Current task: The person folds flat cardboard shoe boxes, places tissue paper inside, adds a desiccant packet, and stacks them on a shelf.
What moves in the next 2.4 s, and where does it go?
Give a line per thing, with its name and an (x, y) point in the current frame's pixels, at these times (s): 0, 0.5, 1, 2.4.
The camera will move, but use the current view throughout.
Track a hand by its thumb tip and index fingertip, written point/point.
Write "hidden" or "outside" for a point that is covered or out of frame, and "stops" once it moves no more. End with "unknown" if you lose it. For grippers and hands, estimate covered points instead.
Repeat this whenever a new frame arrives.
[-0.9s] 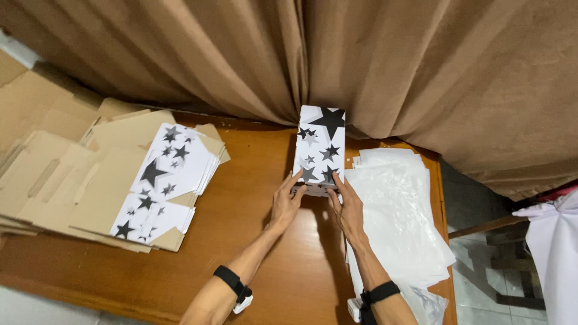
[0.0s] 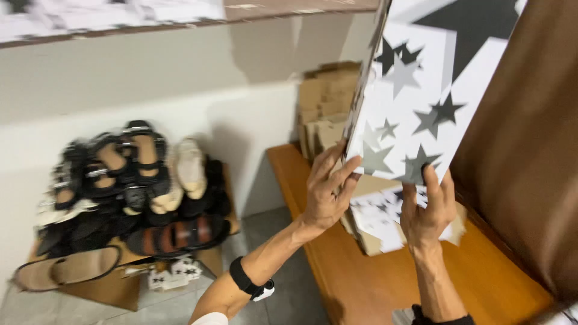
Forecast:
white shoe box with black stars: (426, 88) outside outside hidden
left hand: (357, 177)/(359, 159) (232, 19)/outside unknown
right hand: (410, 180)/(431, 166) (314, 10)/outside outside (341, 130)/(362, 98)

